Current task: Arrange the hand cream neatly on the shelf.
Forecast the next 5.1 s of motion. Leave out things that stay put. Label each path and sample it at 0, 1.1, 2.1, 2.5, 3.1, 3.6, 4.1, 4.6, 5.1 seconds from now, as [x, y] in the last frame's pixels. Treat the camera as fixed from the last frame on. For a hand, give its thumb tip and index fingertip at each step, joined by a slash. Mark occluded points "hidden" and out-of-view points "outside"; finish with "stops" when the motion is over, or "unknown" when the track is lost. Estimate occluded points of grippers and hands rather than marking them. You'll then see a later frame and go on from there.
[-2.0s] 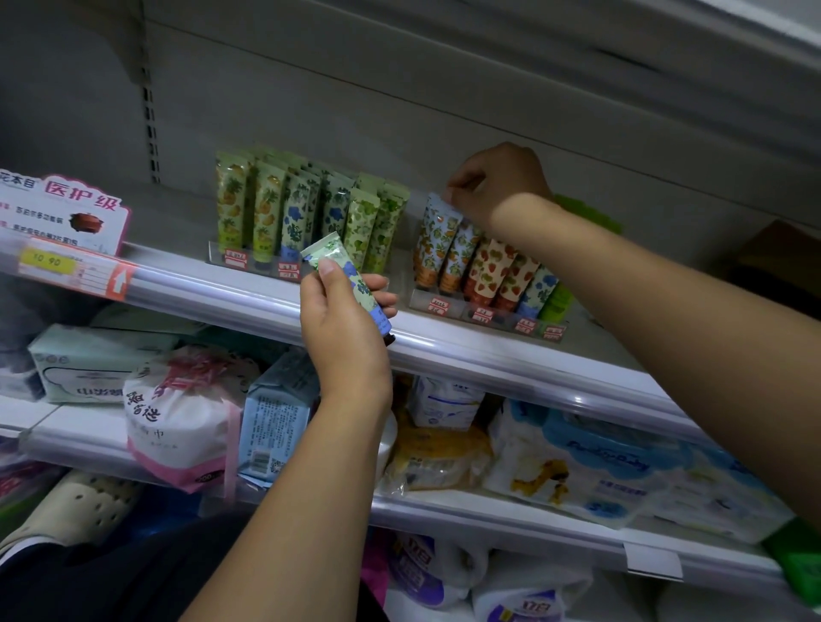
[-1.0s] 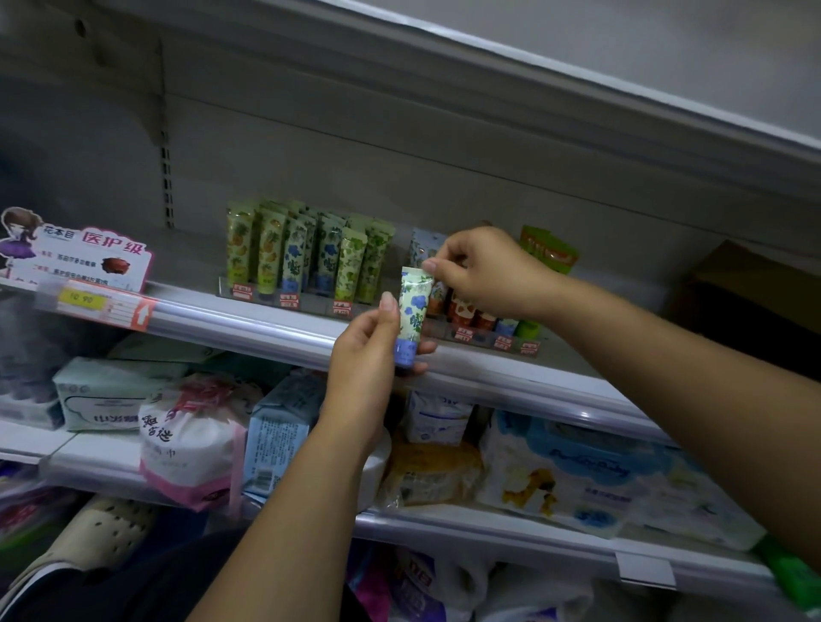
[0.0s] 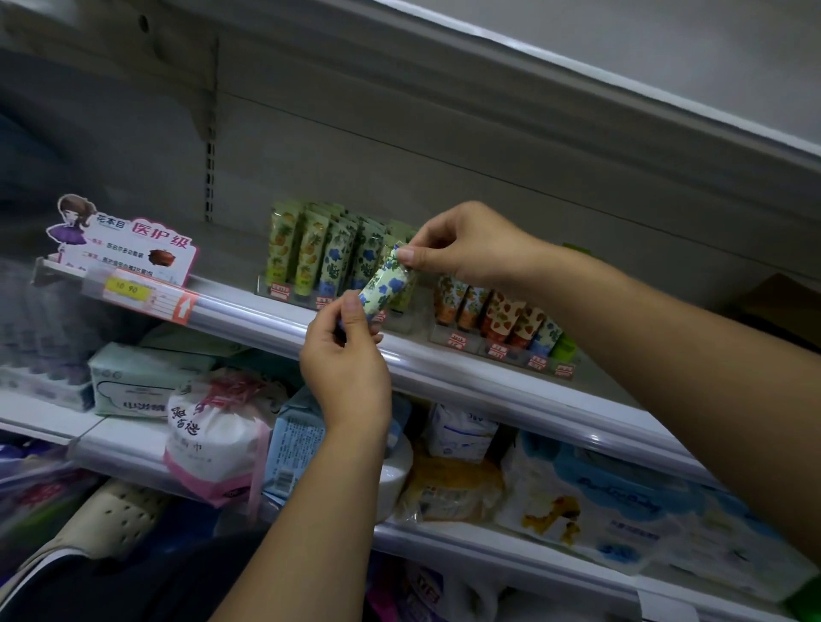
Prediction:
pale green hand cream tube with blue flowers: [384, 283] [364, 256] [360, 275] stops
left hand: [343, 293]/[361, 294] [330, 302]/[256, 296] [323, 303]/[256, 296] [326, 305]/[261, 296] [468, 337]/[469, 345] [621, 387]/[600, 364] [648, 398]/[623, 393] [643, 390]/[619, 387] [619, 370]/[609, 368]
right hand: [393, 252]/[404, 265] [369, 212]/[381, 212] [358, 228]/[374, 236] [400, 215]/[402, 226] [593, 328]/[588, 332] [695, 389]/[698, 381] [673, 367]/[680, 370] [648, 349]/[657, 352] [631, 369]/[638, 374]

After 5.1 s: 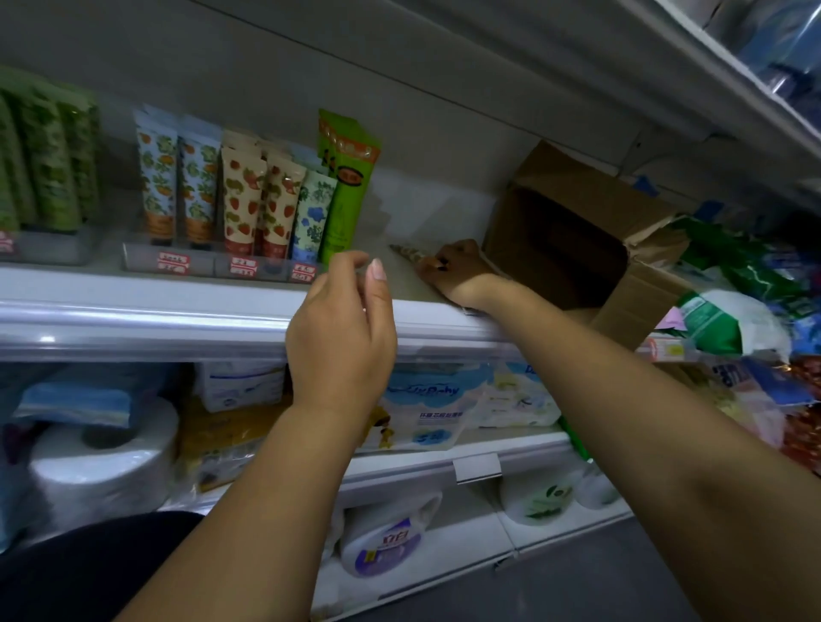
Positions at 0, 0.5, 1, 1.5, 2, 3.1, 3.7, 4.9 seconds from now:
light blue hand cream tube with orange print: [417, 258] [469, 260] hidden hidden hidden [53, 462] outside outside
light blue hand cream tube with orange print: hidden hidden [506, 348] [488, 458] [490, 452] [350, 356] [178, 248] [163, 239]
lime green patterned hand cream tube: hidden hidden [441, 276] [415, 382] [359, 526] [238, 410] [134, 383] hidden
left hand: [372, 263]/[371, 263] [359, 261]/[360, 265] [375, 250]/[381, 259] [396, 293]/[401, 294] [489, 450]/[451, 442] [203, 254]/[173, 260] outside outside
right hand: [421, 261]/[433, 266] [456, 269]/[464, 269] [455, 278]/[458, 259] [438, 365]/[434, 348] [518, 414]/[523, 410] [337, 362]/[355, 344] [187, 190]/[195, 191] [120, 237]/[191, 258]

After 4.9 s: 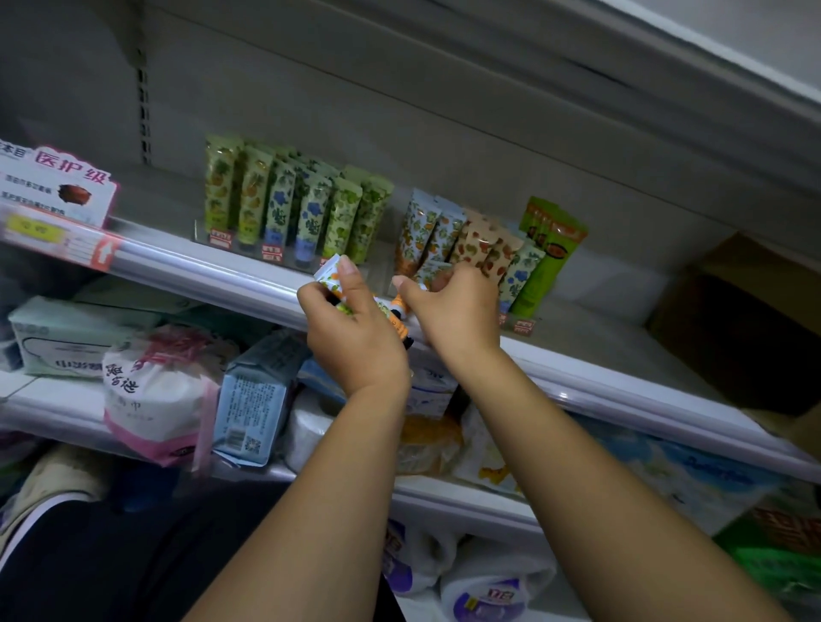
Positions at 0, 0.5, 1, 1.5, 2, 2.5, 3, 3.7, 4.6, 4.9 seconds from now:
light blue hand cream tube with orange print: [364, 300] [361, 302] [354, 300] [348, 305] [349, 301] [350, 299] [407, 304] [501, 279] [477, 250] [460, 247]
light blue hand cream tube with orange print: [426, 280] [428, 257] [441, 237] [433, 225] [421, 242] [415, 248] [418, 248] stops
lime green patterned hand cream tube: hidden hidden hidden hidden hidden hidden [408, 379] [431, 391] [419, 367] [418, 365]
left hand: [332, 262]/[337, 295] [326, 262]/[338, 290] [323, 260]/[336, 295] [320, 259]/[333, 293] [323, 260]/[334, 293] [326, 258]/[333, 293] [397, 247]/[400, 285] [463, 278]/[467, 305] [343, 273]/[359, 270] [341, 272]/[357, 271]
right hand: [401, 275]/[437, 295] [408, 265]/[430, 274] [449, 228]/[444, 238] [454, 199]/[453, 204] [426, 206]/[437, 205] [419, 215]/[433, 214] [430, 232]/[431, 234] [494, 228]/[497, 235] [479, 207]/[489, 218] [479, 204]/[479, 209]

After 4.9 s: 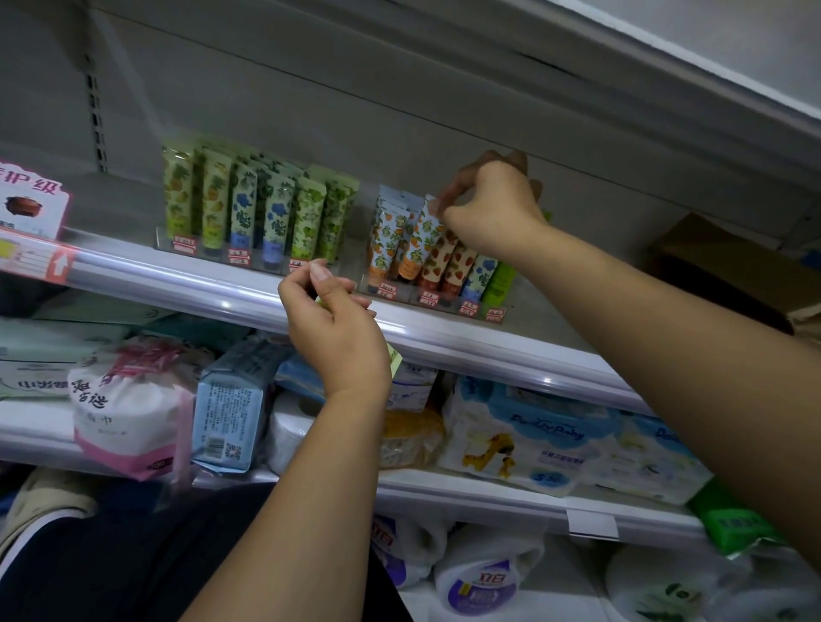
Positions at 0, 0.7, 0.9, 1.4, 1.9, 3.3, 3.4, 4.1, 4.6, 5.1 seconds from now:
light blue hand cream tube with orange print: [421, 239] [414, 253] stops
lime green patterned hand cream tube: [391, 358] [392, 354] [397, 354] [391, 350] [357, 340] [395, 279] [387, 274] [359, 200] [344, 216] [335, 231]
left hand: [308, 271]/[325, 269] [313, 265]/[328, 266] [322, 265]/[335, 265] [320, 264]/[334, 266] [278, 290]/[307, 276] [336, 284]/[331, 275] [329, 282]/[322, 272] [253, 262]/[260, 255] [236, 257]/[256, 257] [242, 258]/[266, 259]
right hand: [443, 197]/[444, 202] [418, 217]/[434, 211] [423, 214]/[437, 209] [438, 205]/[443, 209] [430, 288]/[422, 297] [438, 276]/[429, 284] [430, 268]/[422, 278] [386, 153]/[388, 166] [367, 180]/[367, 181] [355, 187]/[360, 186]

